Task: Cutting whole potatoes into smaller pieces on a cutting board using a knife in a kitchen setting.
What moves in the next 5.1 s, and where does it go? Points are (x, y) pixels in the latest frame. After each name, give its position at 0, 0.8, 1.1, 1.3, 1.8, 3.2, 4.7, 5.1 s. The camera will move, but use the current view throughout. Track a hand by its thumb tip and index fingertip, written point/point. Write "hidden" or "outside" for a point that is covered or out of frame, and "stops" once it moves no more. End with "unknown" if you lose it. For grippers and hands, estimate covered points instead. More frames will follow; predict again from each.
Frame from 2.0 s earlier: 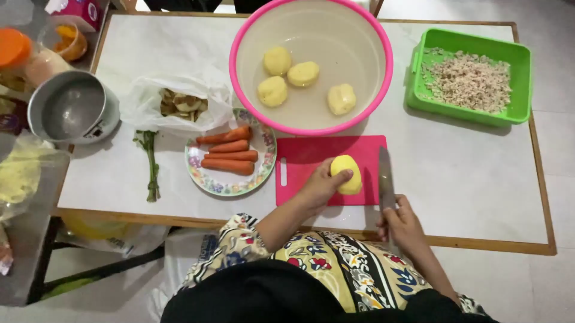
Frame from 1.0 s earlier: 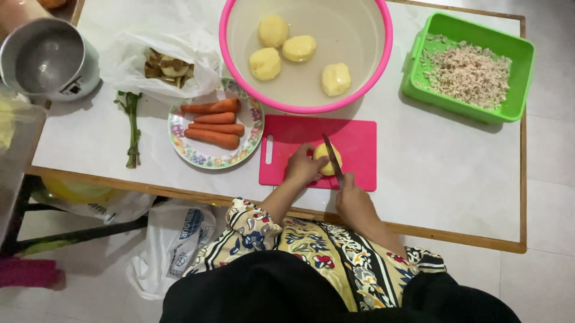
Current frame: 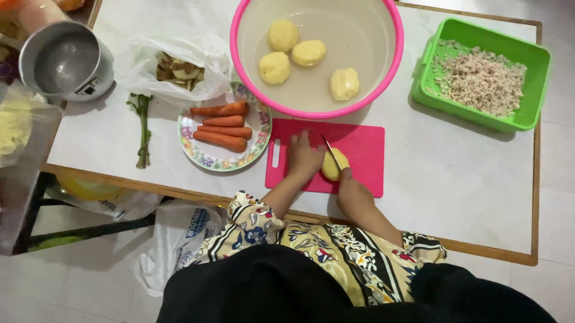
kitchen knife: (333, 159) (339, 172) (339, 173) (339, 172) (338, 172) (338, 171) (328, 153) (325, 163)
peeled yellow potato: (335, 164) (335, 164) (335, 164) (335, 164) (335, 164) (335, 164) (321, 162) (318, 162)
left hand: (321, 147)/(309, 134) (324, 131)/(316, 130) (321, 127)/(317, 130) (320, 128)/(315, 130) (318, 127)/(314, 131) (316, 122)/(308, 128) (317, 168)/(305, 152) (322, 166)/(309, 154)
right hand: (346, 189)/(345, 180) (359, 189)/(362, 186) (359, 190)/(360, 188) (359, 190)/(359, 186) (359, 186)/(356, 186) (359, 185)/(355, 184) (340, 180)/(342, 172) (336, 197)/(338, 188)

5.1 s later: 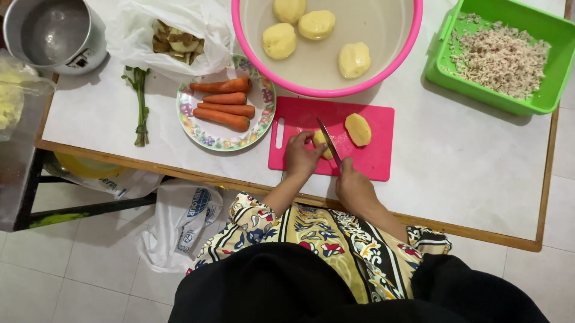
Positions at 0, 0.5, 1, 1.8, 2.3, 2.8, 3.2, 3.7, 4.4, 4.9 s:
kitchen knife: (331, 145) (326, 140) (325, 138) (321, 133) (334, 154) (332, 154) (333, 152) (334, 155) (373, 181) (352, 144)
left hand: (327, 148)/(314, 135) (326, 148)/(315, 135) (325, 150)/(315, 135) (326, 155)/(314, 140) (326, 160)/(338, 138) (323, 160)/(343, 161) (329, 159)/(345, 158) (332, 161)/(344, 157) (327, 162)/(335, 146) (325, 156)/(317, 131)
right hand: (341, 180)/(344, 171) (341, 175)/(342, 161) (338, 169)/(340, 157) (332, 161)/(333, 158) (343, 178)/(342, 170) (345, 180)/(342, 171) (344, 183)/(341, 172) (344, 184)/(344, 173) (392, 212)/(382, 192) (359, 179)/(358, 157)

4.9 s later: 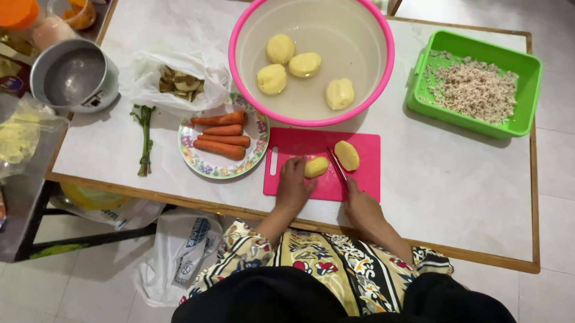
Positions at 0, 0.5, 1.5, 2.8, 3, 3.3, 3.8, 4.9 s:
kitchen knife: (340, 170) (338, 170) (317, 167) (324, 181) (326, 183) (359, 186) (353, 186) (398, 172)
peeled yellow potato: (315, 167) (316, 166) (318, 166) (321, 164) (313, 157) (313, 159) (317, 155) (299, 102)
left hand: (316, 181)/(307, 158) (312, 182)/(315, 158) (315, 178)/(308, 165) (319, 182)/(332, 173) (322, 190)/(331, 167) (326, 176)/(309, 146) (322, 161)/(312, 153) (361, 167)/(366, 162)
right hand: (348, 203)/(346, 182) (346, 202)/(346, 190) (330, 197)/(332, 182) (339, 198)/(334, 190) (344, 202)/(339, 197) (377, 211)/(375, 204) (366, 210)/(367, 207) (394, 196)/(395, 191)

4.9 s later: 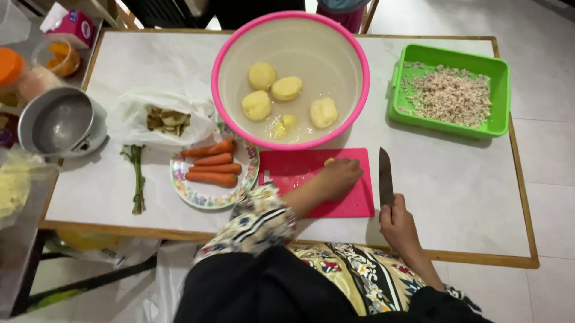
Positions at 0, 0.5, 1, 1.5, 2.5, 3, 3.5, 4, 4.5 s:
kitchen knife: (385, 184) (341, 191) (312, 190) (310, 191) (309, 188) (332, 207) (324, 178) (324, 176) (314, 187)
peeled potato half: (332, 164) (305, 191) (308, 187) (309, 188) (306, 186) (315, 190) (309, 185) (313, 185) (315, 185)
left hand: (350, 181)/(355, 176) (303, 208)/(312, 185) (307, 191)/(296, 181) (308, 191)/(296, 183) (310, 195)/(295, 179) (310, 197)/(317, 185) (300, 198)/(295, 172) (311, 198)/(305, 178) (313, 201)/(303, 182)
right hand: (385, 208)/(385, 202) (352, 218)/(351, 210) (331, 220)/(326, 207) (332, 219)/(328, 210) (327, 207)/(325, 200) (347, 239)/(352, 227) (337, 209)/(335, 197) (340, 206)/(337, 194) (332, 221)/(330, 210)

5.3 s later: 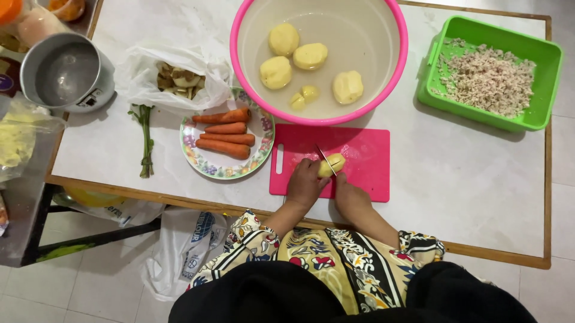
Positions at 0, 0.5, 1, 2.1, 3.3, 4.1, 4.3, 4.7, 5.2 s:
kitchen knife: (328, 164) (364, 172) (380, 176) (388, 169) (383, 166) (376, 163) stops
left hand: (327, 181)/(320, 163) (346, 176)/(338, 154) (342, 139)/(351, 152) (337, 83)/(353, 71) (326, 111)/(350, 97) (337, 70)/(334, 76) (331, 112)/(356, 93) (338, 82)/(339, 84) (337, 83)/(337, 76)
right hand: (344, 191)/(342, 182) (370, 201)/(373, 198) (380, 197)/(382, 196) (383, 186)/(384, 186) (380, 185)/(382, 184) (373, 182)/(373, 178) (377, 183)/(379, 183) (373, 186)/(377, 185) (373, 185)/(376, 180)

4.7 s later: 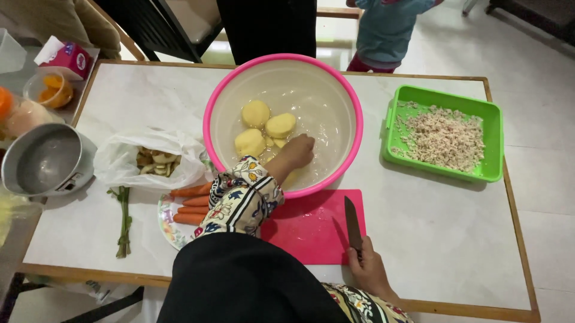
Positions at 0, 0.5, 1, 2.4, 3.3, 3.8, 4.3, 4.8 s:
kitchen knife: (353, 229) (354, 228) (354, 229) (342, 243) (364, 239) (329, 233) (323, 242) (321, 239)
pale peeled potato: (307, 165) (307, 165) (307, 165) (287, 163) (337, 263) (311, 261) (306, 255) (305, 253)
left hand: (308, 150)/(310, 151) (306, 153)/(306, 146) (294, 177)/(314, 156) (304, 164)/(301, 138) (330, 267)/(356, 228) (320, 260)/(295, 216) (314, 243)/(299, 227) (317, 245)/(301, 228)
right hand: (351, 250)/(355, 249) (351, 249)/(353, 243) (352, 250)/(353, 247) (342, 266)/(342, 257) (365, 269)/(364, 259) (337, 263)/(339, 255) (336, 277)/(337, 266) (335, 277)/(336, 266)

